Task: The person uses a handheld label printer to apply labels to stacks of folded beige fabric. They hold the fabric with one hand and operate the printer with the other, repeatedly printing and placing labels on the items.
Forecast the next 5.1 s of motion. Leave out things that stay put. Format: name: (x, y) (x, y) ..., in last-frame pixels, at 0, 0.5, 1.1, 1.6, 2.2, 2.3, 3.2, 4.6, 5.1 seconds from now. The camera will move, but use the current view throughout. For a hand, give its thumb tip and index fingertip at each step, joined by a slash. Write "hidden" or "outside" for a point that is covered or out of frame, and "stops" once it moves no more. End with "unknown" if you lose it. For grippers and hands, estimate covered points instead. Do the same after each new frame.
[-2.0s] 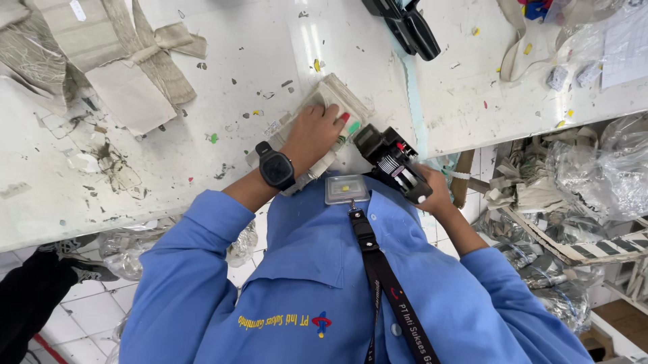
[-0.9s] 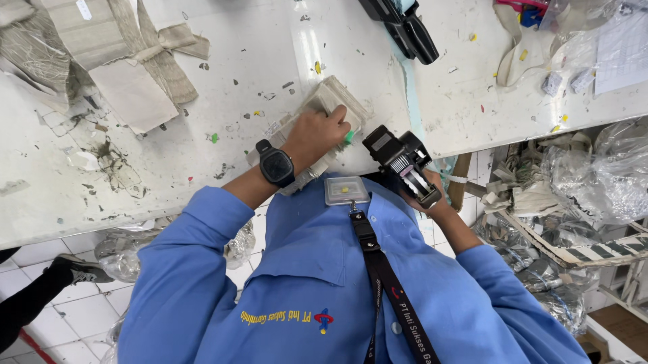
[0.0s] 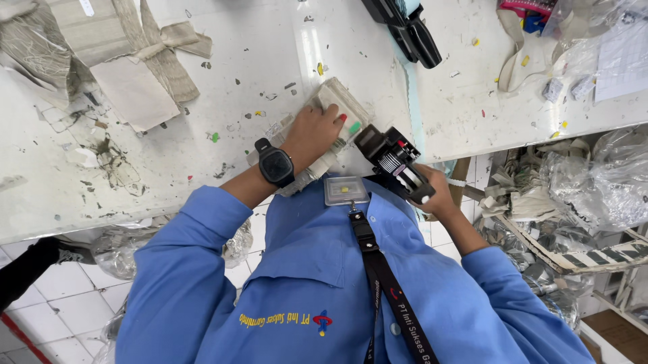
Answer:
black handheld label printer: (392, 160) (404, 165) (388, 156) (450, 109) (455, 105) (455, 105) (455, 105) (396, 169) (400, 168)
left hand: (335, 120)/(331, 128) (339, 123)/(334, 128) (340, 119)/(334, 123) (343, 127)/(340, 126) (338, 131)/(341, 133) (337, 135)/(343, 136) (349, 130)/(351, 129) (332, 126)/(331, 129) (336, 131)/(341, 134)
right hand: (399, 187)/(405, 183) (391, 186)/(397, 182) (400, 185)/(400, 165) (432, 135)/(445, 156) (385, 132)/(384, 132) (387, 128)/(385, 125) (443, 149)/(485, 136) (403, 198)/(413, 197) (395, 189)/(395, 193)

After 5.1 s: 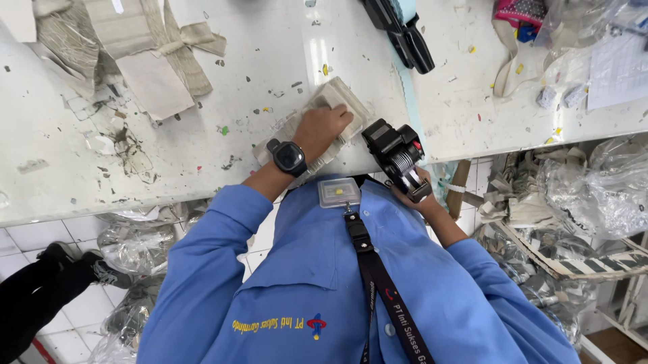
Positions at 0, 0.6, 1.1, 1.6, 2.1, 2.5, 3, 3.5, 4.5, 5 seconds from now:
black handheld label printer: (396, 156) (391, 154) (399, 153) (382, 145) (397, 150) (390, 150) (393, 154) (378, 139) (392, 147) (383, 145)
left hand: (338, 122)/(342, 124) (335, 118)/(332, 121) (340, 118)/(343, 121) (337, 115)/(343, 111) (335, 117)/(339, 118) (331, 117)/(330, 124) (336, 115)/(338, 118) (337, 113)/(338, 112) (334, 120)/(334, 121) (334, 115)/(340, 113)
right hand: (391, 178)/(391, 182) (396, 186)/(405, 181) (392, 179)/(401, 175) (390, 178)/(395, 166) (400, 181)/(408, 178) (392, 182)/(408, 182) (394, 185)/(403, 181) (382, 175)/(392, 168) (395, 178)/(408, 177) (390, 176)/(401, 171)

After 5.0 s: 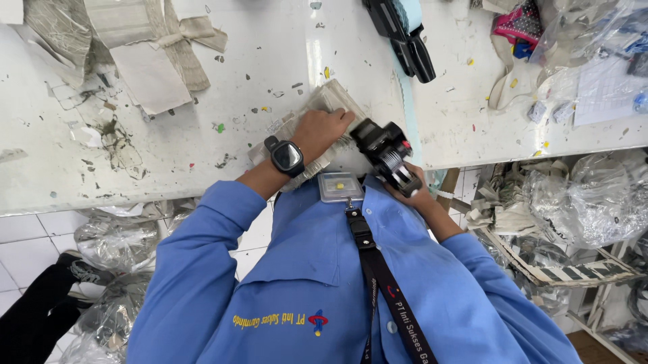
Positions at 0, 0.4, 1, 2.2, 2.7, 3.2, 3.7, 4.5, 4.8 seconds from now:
black handheld label printer: (385, 152) (379, 146) (405, 151) (435, 122) stops
stack of folded beige fabric: (317, 128) (318, 126) (318, 126) (320, 129) (318, 129) (323, 128) (328, 129) (324, 93) (329, 80)
left hand: (338, 119)/(345, 117) (339, 120)/(343, 116) (340, 119)/(341, 122) (338, 127)/(345, 130) (335, 122)/(339, 123) (319, 165)/(318, 157) (329, 129)/(277, 113) (324, 151)/(287, 101) (338, 56)/(312, 24)
right hand: (391, 183)/(402, 179) (386, 185)/(396, 176) (403, 184)/(416, 187) (372, 125)/(370, 120) (358, 129)/(355, 121) (351, 127)/(366, 102) (341, 128)/(359, 100) (330, 107)/(377, 51) (352, 65)/(380, 33)

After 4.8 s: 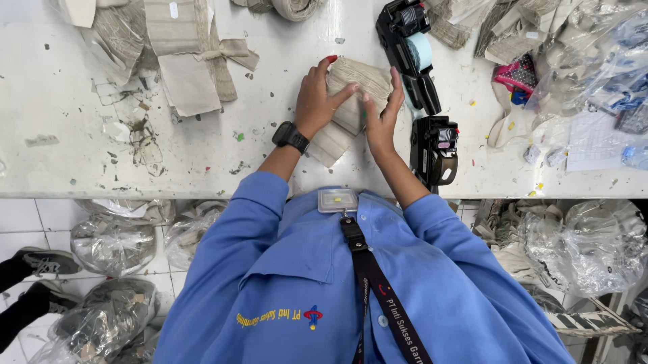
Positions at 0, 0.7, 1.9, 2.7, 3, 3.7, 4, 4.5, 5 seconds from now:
black handheld label printer: (434, 152) (438, 144) (418, 182) (433, 173) (430, 178) (426, 185) (421, 177) (413, 176) (401, 179)
stack of folded beige fabric: (346, 105) (355, 126) (349, 131) (343, 134) (350, 135) (368, 137) (370, 139) (362, 131) (353, 127)
left hand: (356, 86)/(336, 59) (366, 108)/(353, 96) (369, 135)/(363, 135) (318, 166)/(315, 163) (324, 166)/(324, 161) (366, 145)/(369, 142) (385, 138)/(377, 130) (371, 134)/(362, 136) (367, 139)/(360, 139)
right hand: (367, 95)/(393, 71) (413, 153)/(426, 138) (417, 211)/(429, 209) (411, 197)/(416, 192) (414, 203)/(422, 205) (432, 216)/(442, 216) (430, 207)/(442, 206) (418, 202)/(430, 202) (409, 199)/(416, 196)

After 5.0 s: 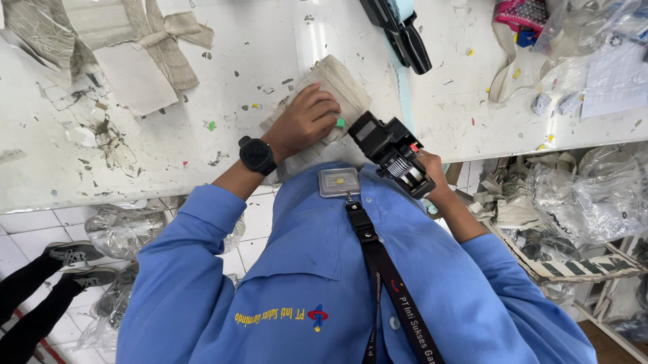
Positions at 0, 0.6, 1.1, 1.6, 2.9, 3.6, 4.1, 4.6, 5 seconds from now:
black handheld label printer: (392, 151) (411, 152) (405, 147) (404, 143) (411, 140) (416, 136) (412, 137) (410, 137) (406, 133)
left hand: (341, 121)/(333, 121) (331, 104)/(330, 102) (338, 108)/(331, 110) (336, 129)/(339, 119) (339, 138)/(342, 121) (339, 100)/(334, 104) (344, 98)/(344, 99) (341, 97)/(339, 103) (339, 95)/(333, 105)
right hand: (399, 175)/(408, 171) (407, 174)/(423, 180) (408, 177)/(421, 171) (403, 174)/(413, 169) (409, 167)/(424, 172) (412, 171)/(428, 173) (409, 170)/(428, 173) (407, 171)/(428, 178) (407, 171)/(433, 175)

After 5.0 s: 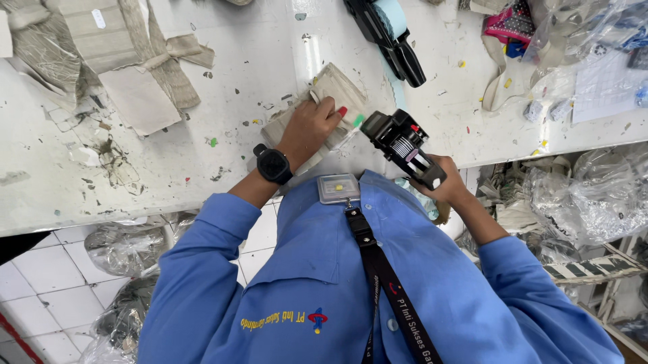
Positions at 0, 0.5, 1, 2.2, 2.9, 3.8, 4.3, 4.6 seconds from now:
black handheld label printer: (402, 145) (403, 146) (404, 148) (475, 213) (497, 220) (489, 214) (482, 208) (483, 214)
stack of folded beige fabric: (320, 116) (319, 116) (319, 116) (344, 148) stops
left hand: (337, 111)/(331, 120) (336, 109)/(334, 115) (338, 114)/(341, 117) (456, 232)/(470, 195) (471, 247)/(496, 200) (469, 236)/(484, 202) (467, 230)/(478, 194) (471, 232)/(495, 194)
right hand: (405, 181)/(431, 184) (409, 184)/(429, 187) (391, 179)/(394, 172) (534, 233)/(512, 229) (574, 240)/(541, 247) (565, 262)/(543, 222) (548, 243)/(526, 215) (549, 254)/(525, 237)

